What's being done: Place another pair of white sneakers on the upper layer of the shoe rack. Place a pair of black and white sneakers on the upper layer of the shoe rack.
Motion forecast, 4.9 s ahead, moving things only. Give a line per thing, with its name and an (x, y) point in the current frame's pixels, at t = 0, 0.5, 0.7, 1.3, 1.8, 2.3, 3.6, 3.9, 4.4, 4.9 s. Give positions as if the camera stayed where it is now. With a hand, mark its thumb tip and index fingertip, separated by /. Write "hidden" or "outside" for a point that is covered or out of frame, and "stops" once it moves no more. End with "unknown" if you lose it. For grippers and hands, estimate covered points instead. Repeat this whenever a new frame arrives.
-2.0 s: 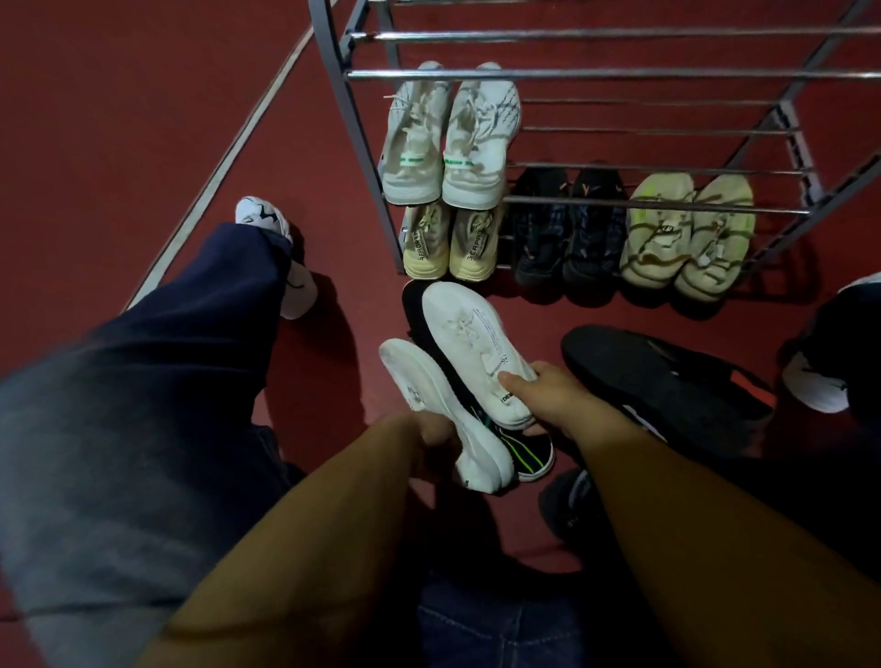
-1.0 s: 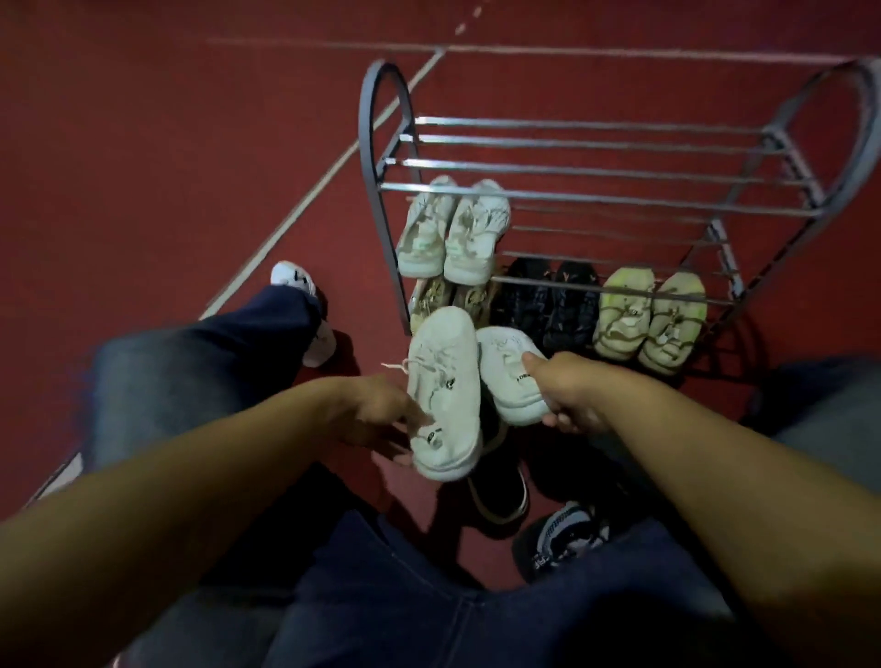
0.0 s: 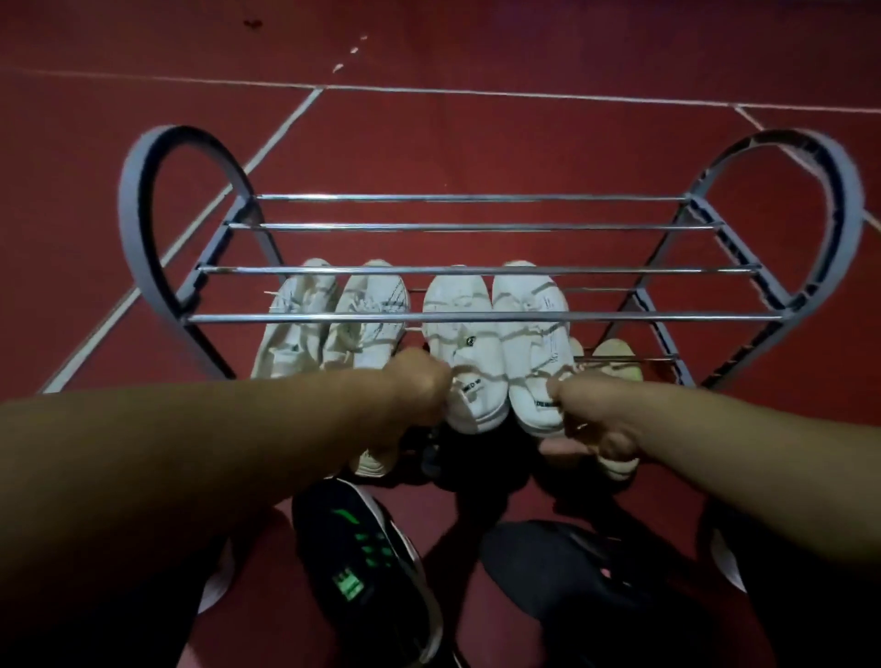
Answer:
white sneaker: (465, 347) (467, 344) (450, 337) stops
white sneaker: (534, 344) (538, 346) (516, 333) stops
black and white sneaker: (564, 573) (564, 573) (564, 573) (564, 573) (552, 566) (525, 574) (493, 593) (492, 596) (483, 585) (492, 558)
black and white sneaker: outside outside outside outside outside outside (570, 566) (568, 573) (555, 563) (564, 569)
left hand: (457, 380)/(464, 384) (468, 375)/(463, 417) (440, 355)/(442, 406) (455, 438)/(436, 444) (417, 572)/(414, 555) (510, 576)/(532, 627) (493, 654)/(501, 667) outside (489, 653)/(497, 653) (490, 599)/(502, 639)
right hand: (532, 390)/(521, 393) (569, 400)/(550, 400) (544, 376)/(526, 383) (540, 382)/(556, 369) (560, 632)/(594, 537) (535, 570)/(525, 583) (610, 592)/(610, 601) outside outside (563, 617)/(592, 623)

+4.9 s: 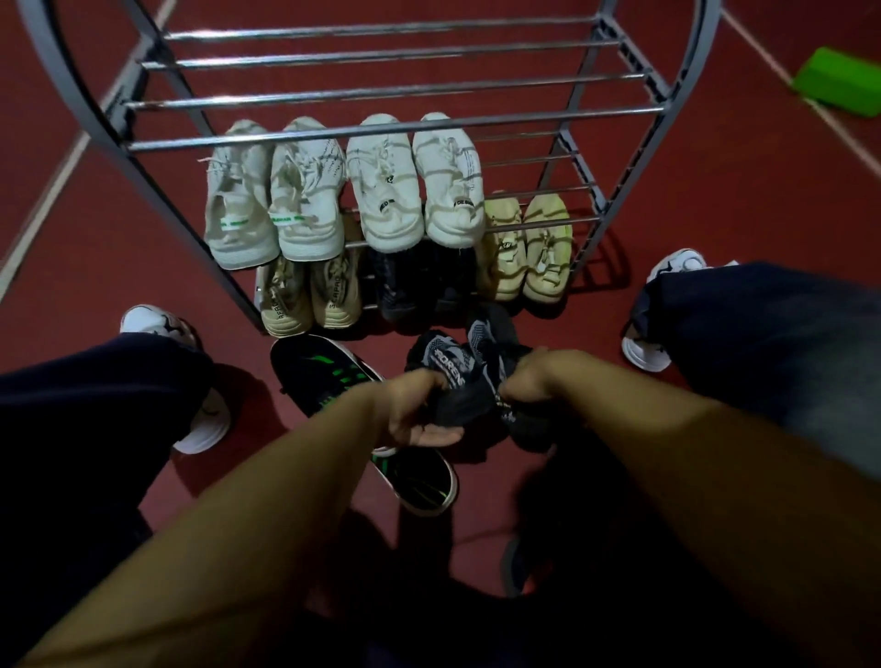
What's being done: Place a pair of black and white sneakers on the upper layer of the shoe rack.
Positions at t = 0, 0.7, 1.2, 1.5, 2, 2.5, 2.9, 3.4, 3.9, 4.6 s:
black and white sneaker: (449, 377) (495, 289) (563, 232) (575, 187) (560, 165) (534, 166) (525, 159) (510, 172) (507, 161) (508, 184)
black and white sneaker: (504, 365) (618, 244) (622, 188) (577, 174) (581, 198) (577, 173) (578, 150) (574, 165) (574, 165) (568, 160)
left hand: (446, 391)/(458, 417) (446, 251)/(446, 308) (516, 214)/(531, 253) (536, 197)/(546, 229) (533, 196)/(540, 174) (533, 192)/(516, 185) (505, 173)/(502, 174) (483, 217)/(470, 186) (467, 243)/(456, 191) (471, 242)/(465, 189)
right hand: (502, 388)/(526, 395) (639, 174)/(713, 199) (626, 206)/(617, 223) (590, 205)/(578, 212) (602, 247)/(594, 259) (599, 217)/(579, 228) (540, 232)/(546, 170) (503, 254)/(504, 194) (497, 225)/(505, 185) (550, 242)/(549, 156)

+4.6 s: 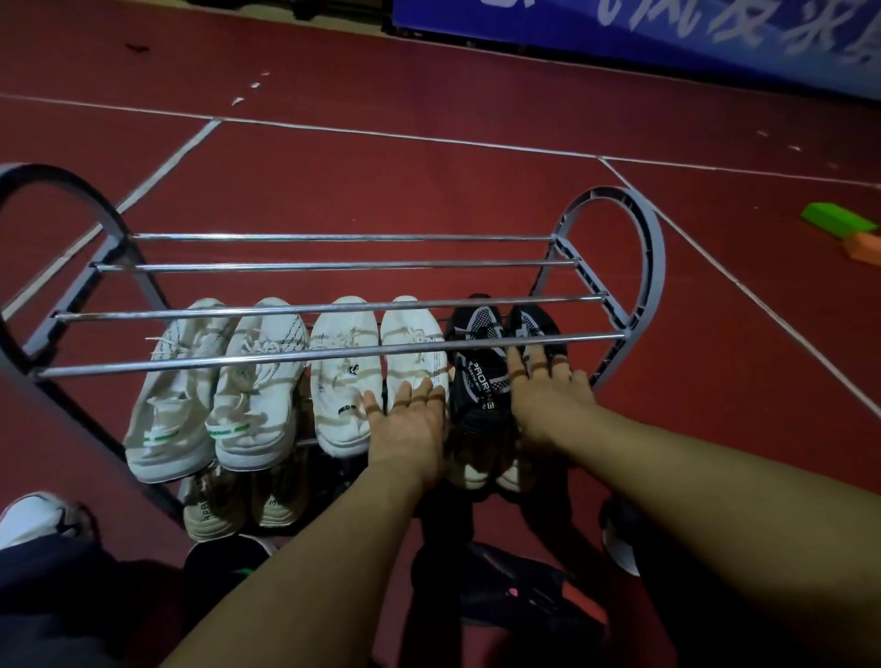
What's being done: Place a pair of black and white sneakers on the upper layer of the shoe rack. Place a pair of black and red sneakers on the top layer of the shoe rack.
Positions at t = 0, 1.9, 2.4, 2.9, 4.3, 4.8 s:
black and white sneaker: (538, 355) (540, 387) stops
black and red sneaker: (516, 592) (482, 585) (446, 596) (407, 608) outside (465, 644)
black and red sneaker: outside outside outside outside (470, 554) (415, 628)
left hand: (441, 435)/(437, 377) outside unknown
right hand: (525, 439)/(520, 350) (487, 641)/(523, 574) (485, 598)/(501, 593) outside/(547, 667) (509, 553)/(491, 554) outside

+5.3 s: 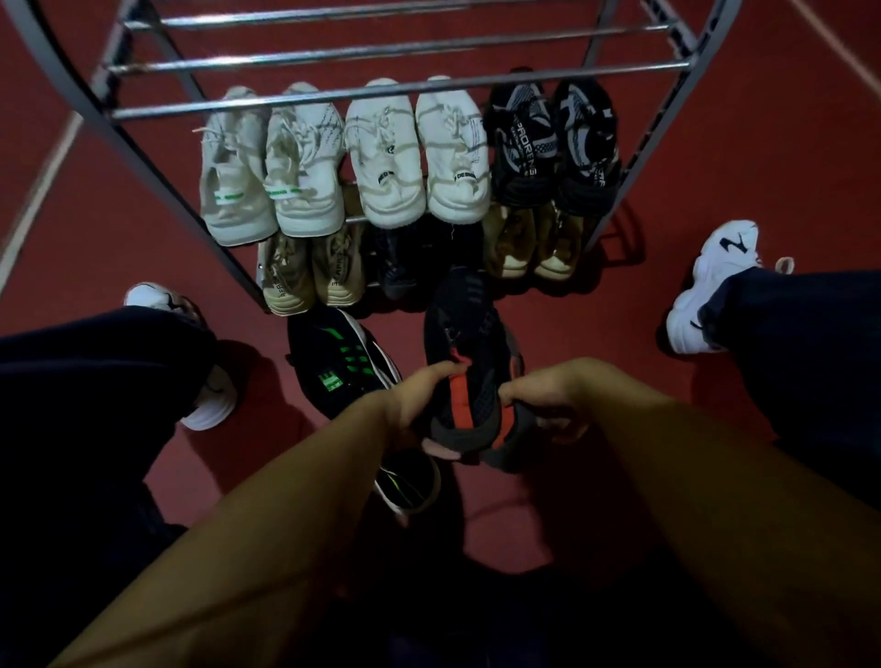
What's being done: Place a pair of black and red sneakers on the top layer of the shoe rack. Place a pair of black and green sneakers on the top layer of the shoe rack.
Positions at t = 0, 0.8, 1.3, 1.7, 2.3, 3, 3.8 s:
black and red sneaker: (509, 393) (513, 236) (360, 7) (340, 23) (304, 36) (269, 40) (271, 20)
black and red sneaker: (464, 365) (394, 109) outside (203, 19) (141, 19) (119, 11) (144, 18)
black and green sneaker: (340, 362) (340, 362) (340, 362) (340, 362) (340, 362) (340, 362) (346, 380)
left hand: (471, 364)/(483, 403) (353, 195)/(366, 226) outside (144, 15)/(213, 55) (136, 78)/(158, 78) (62, 104)/(69, 122) (367, 387)/(350, 416)
right hand: (504, 407)/(527, 420) (507, 181)/(511, 239) outside (357, 27)/(348, 52) (307, 45)/(312, 80) outside/(305, 11) (409, 396)/(410, 423)

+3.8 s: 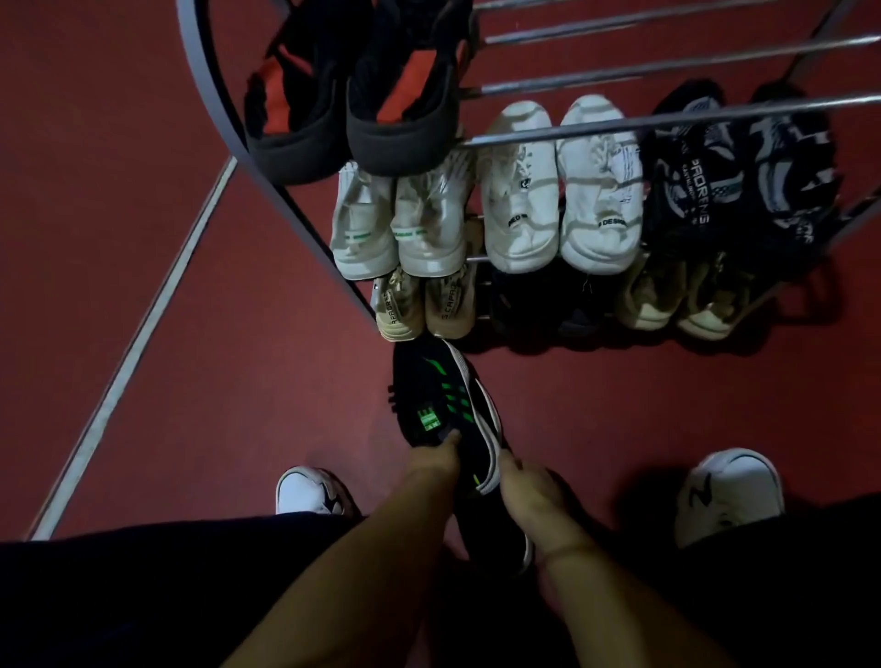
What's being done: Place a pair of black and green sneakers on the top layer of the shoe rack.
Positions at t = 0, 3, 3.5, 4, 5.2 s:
black and green sneaker: (443, 410) (575, 351) (695, 19) outside (678, 34)
black and green sneaker: (493, 530) hidden hidden outside outside
right hand: (508, 447)/(504, 472) (686, 348)/(709, 327) outside outside (755, 61)/(723, 84)

